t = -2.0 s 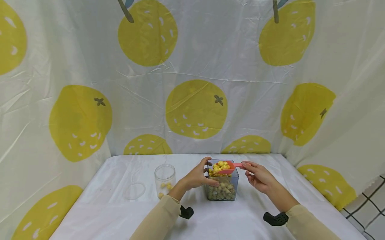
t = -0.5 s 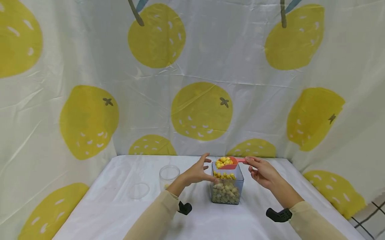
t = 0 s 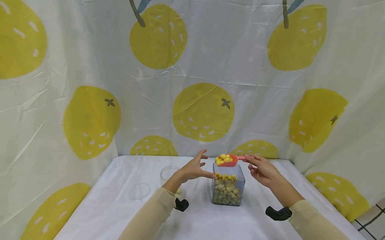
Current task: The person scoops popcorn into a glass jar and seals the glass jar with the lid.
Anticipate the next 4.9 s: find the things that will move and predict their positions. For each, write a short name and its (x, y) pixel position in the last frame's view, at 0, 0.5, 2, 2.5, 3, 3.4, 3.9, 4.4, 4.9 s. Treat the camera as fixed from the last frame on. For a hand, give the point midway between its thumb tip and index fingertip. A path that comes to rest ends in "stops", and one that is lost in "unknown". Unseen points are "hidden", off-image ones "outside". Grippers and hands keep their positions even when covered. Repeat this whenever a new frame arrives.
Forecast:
red plastic scoop: (230, 160) (226, 158) (198, 153) (190, 156) (188, 159) (187, 161) (186, 163) stops
left hand: (215, 162) (212, 160) (181, 155) (174, 163) (175, 171) (177, 175) stops
right hand: (251, 156) (247, 154) (218, 147) (209, 150) (206, 152) (204, 153) (203, 154) stops

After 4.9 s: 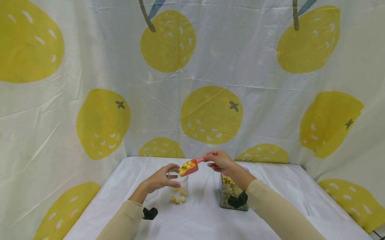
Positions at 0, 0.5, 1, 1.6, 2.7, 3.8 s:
left hand: (184, 177) (184, 177) (184, 177) (184, 178) (184, 174) (185, 168)
right hand: (208, 157) (206, 156) (205, 156) (201, 154) (198, 152) (202, 147)

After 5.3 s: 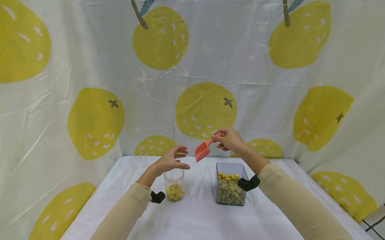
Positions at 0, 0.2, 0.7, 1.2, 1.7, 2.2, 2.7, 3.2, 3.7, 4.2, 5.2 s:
red plastic scoop: (204, 149) (206, 149) (213, 148) (221, 149) (229, 151) (235, 152) (238, 155) (239, 159) (241, 161) (240, 165) (239, 174)
left hand: (192, 158) (194, 158) (203, 157) (209, 158) (217, 161) (222, 164) (223, 168) (226, 172) stops
right hand: (216, 137) (219, 136) (227, 136) (235, 138) (244, 139) (250, 141) (254, 144) (254, 146) (253, 149) (247, 153) (242, 163)

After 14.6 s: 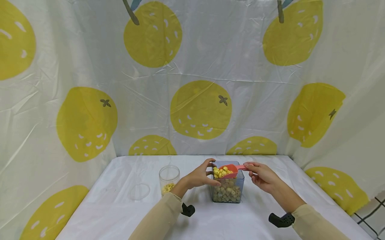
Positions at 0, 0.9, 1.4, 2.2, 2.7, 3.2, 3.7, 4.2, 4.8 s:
red plastic scoop: (231, 170) (232, 169) (233, 167) (233, 162) (230, 158) (226, 155) (216, 152) (205, 150) (190, 153)
left hand: (223, 172) (223, 172) (223, 171) (220, 167) (218, 162) (209, 156) (196, 152) (185, 152) (173, 155)
right hand: (249, 164) (252, 163) (253, 162) (252, 156) (251, 153) (246, 150) (237, 147) (224, 144) (209, 145)

